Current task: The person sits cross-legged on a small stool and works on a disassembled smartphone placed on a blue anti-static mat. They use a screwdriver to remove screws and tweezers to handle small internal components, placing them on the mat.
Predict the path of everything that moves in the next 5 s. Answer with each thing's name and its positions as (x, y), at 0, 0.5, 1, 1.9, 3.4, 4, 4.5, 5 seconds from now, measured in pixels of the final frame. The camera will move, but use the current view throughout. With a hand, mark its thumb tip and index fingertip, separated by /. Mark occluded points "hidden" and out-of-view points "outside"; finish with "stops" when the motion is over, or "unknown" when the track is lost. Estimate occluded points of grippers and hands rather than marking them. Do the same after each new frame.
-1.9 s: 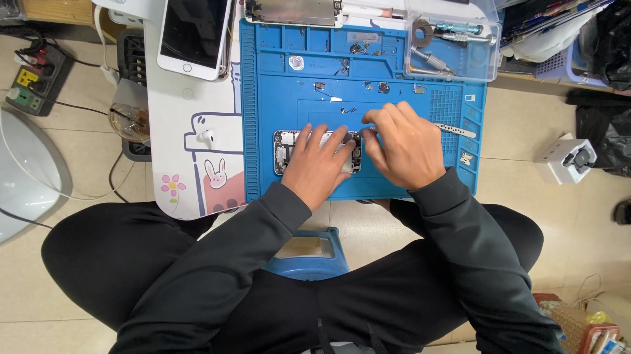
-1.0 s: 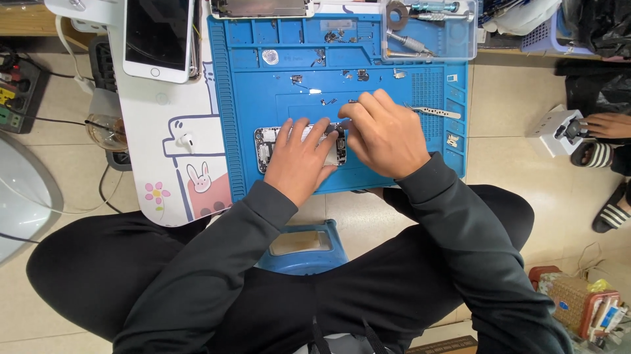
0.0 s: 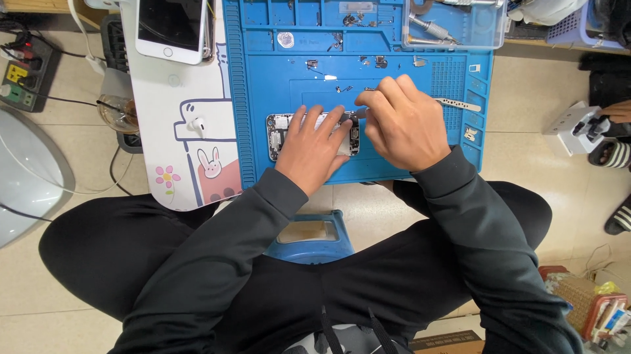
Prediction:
silver precision screwdriver: (362, 113) (369, 110) (373, 112) (464, 19) (453, 27) stops
curved metal tweezers: (456, 104) (456, 104) (456, 104) (456, 104) (465, 117) (398, 121) (384, 129) (383, 131)
right hand: (368, 108)/(364, 102) (363, 114)/(362, 95) (369, 117)/(366, 98) (454, 18)/(454, 13) (444, 107)/(448, 104) (379, 110)/(378, 113) (367, 123)/(368, 123) (365, 123)/(366, 122)

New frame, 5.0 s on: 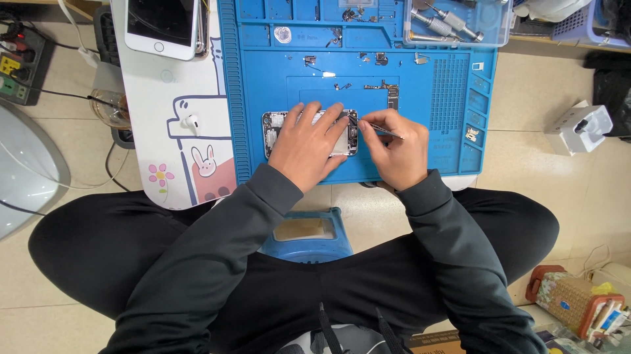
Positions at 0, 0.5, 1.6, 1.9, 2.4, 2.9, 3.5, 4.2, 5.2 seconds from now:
left hand: (342, 156)/(344, 122) (342, 155)/(344, 122) (342, 155)/(343, 125) (342, 156)/(342, 126) (341, 156)/(342, 125) (342, 155)/(342, 125) (340, 157)/(341, 123) (330, 141)/(335, 118) (332, 142)/(334, 119)

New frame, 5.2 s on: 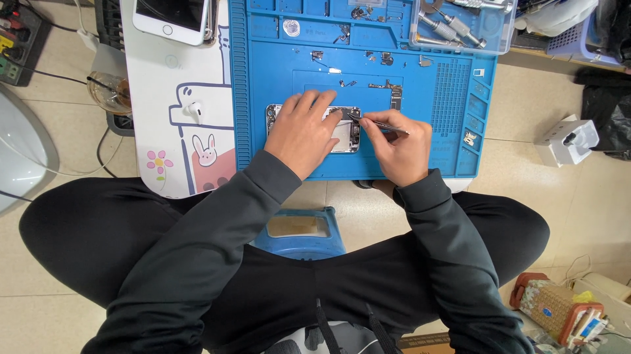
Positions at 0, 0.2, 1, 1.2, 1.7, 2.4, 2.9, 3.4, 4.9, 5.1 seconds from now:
silver precision screwdriver: (460, 28) (460, 28) (460, 28) (460, 28) (460, 28) (460, 28) (460, 28) (460, 28) (473, 85) (428, 116)
curved metal tweezers: (381, 125) (381, 125) (465, 174) (465, 174) (514, 150) (474, 90) (453, 95) stops
left hand: (334, 138)/(338, 115) (333, 139)/(336, 116) (337, 153)/(339, 115) (335, 153)/(339, 114) (342, 153)/(336, 109) (351, 154)/(353, 114) (350, 151)/(347, 113) (352, 149)/(354, 111) (345, 152)/(353, 113) (345, 153)/(354, 116)
right hand: (365, 119)/(365, 116) (365, 119)/(367, 117) (443, 158)/(446, 157) (442, 158)/(446, 158) (487, 127)/(489, 123) (452, 108)/(457, 79) (440, 116)/(449, 85) (454, 57)/(456, 57) (451, 84)/(465, 71) (412, 113)/(425, 104)

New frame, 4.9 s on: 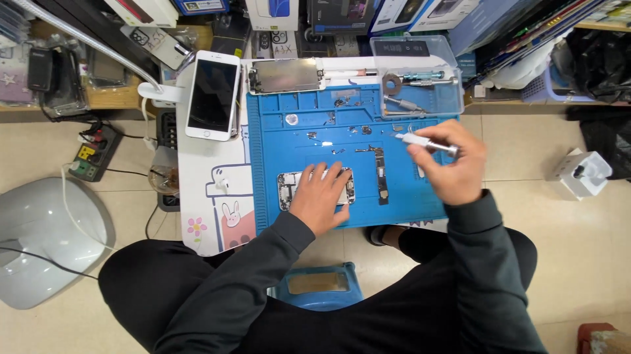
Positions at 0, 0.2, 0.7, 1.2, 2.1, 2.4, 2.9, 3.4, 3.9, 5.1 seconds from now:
silver precision screwdriver: (424, 143) (400, 168) (373, 184) (369, 168) (368, 168) (368, 167) (365, 168) (373, 171) (370, 180) (372, 161)
left hand: (346, 205)/(348, 173) (346, 205)/(349, 175) (353, 193)/(356, 181) (356, 188)/(358, 185) (351, 190)/(355, 184) (353, 189)/(355, 189) (352, 187)/(354, 187) (353, 187)/(353, 188) (354, 200)/(354, 199) (334, 203)/(336, 181)
right hand: (408, 144)/(416, 134) (387, 168)/(396, 160) (360, 184)/(362, 179) (354, 178)/(375, 160) (351, 182)/(363, 149) (353, 182)/(377, 174) (354, 180)/(370, 155) (359, 183)/(369, 159) (359, 194)/(383, 176) (365, 168)/(373, 150)

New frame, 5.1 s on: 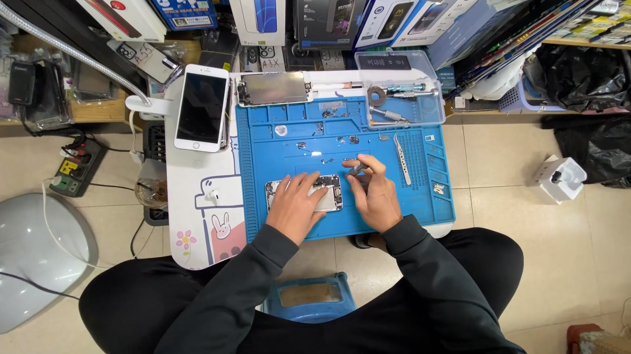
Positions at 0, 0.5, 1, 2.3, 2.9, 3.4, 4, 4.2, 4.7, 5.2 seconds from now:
silver precision screwdriver: (358, 170) (360, 162) (345, 162) (341, 165) (336, 167) (334, 166) (326, 174) (328, 167) (331, 167) (337, 163)
left hand: (322, 213)/(324, 191) (333, 212)/(331, 184) stops
right hand: (351, 177)/(359, 159) (353, 170)/(365, 149) (341, 169)/(349, 149) (339, 170)/(343, 152) (337, 163)/(333, 154) (338, 161)/(330, 157) (331, 171)/(320, 168) (337, 161)/(322, 158) (336, 163)/(322, 158) (334, 162)/(327, 154)

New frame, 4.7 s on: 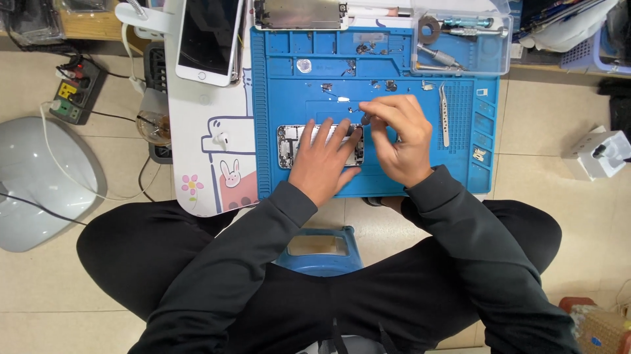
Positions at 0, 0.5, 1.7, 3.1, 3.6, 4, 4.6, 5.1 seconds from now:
silver precision screwdriver: (366, 118) (375, 113) (374, 112) (384, 111) (382, 113) (386, 112) (470, 74) (462, 48)
left hand: (360, 168)/(358, 133) (359, 168)/(358, 134) (359, 168)/(358, 134) (358, 148)/(352, 127) (353, 142)/(352, 137) (353, 139)/(352, 138) (358, 147)/(357, 148) (360, 142)/(362, 141)
right hand: (372, 113)/(357, 105) (371, 111)/(365, 101) (371, 123)/(376, 94) (370, 124)/(400, 85) (368, 126)/(401, 83) (368, 127)/(405, 81) (451, 61)/(485, 65) (455, 44)/(457, 38)

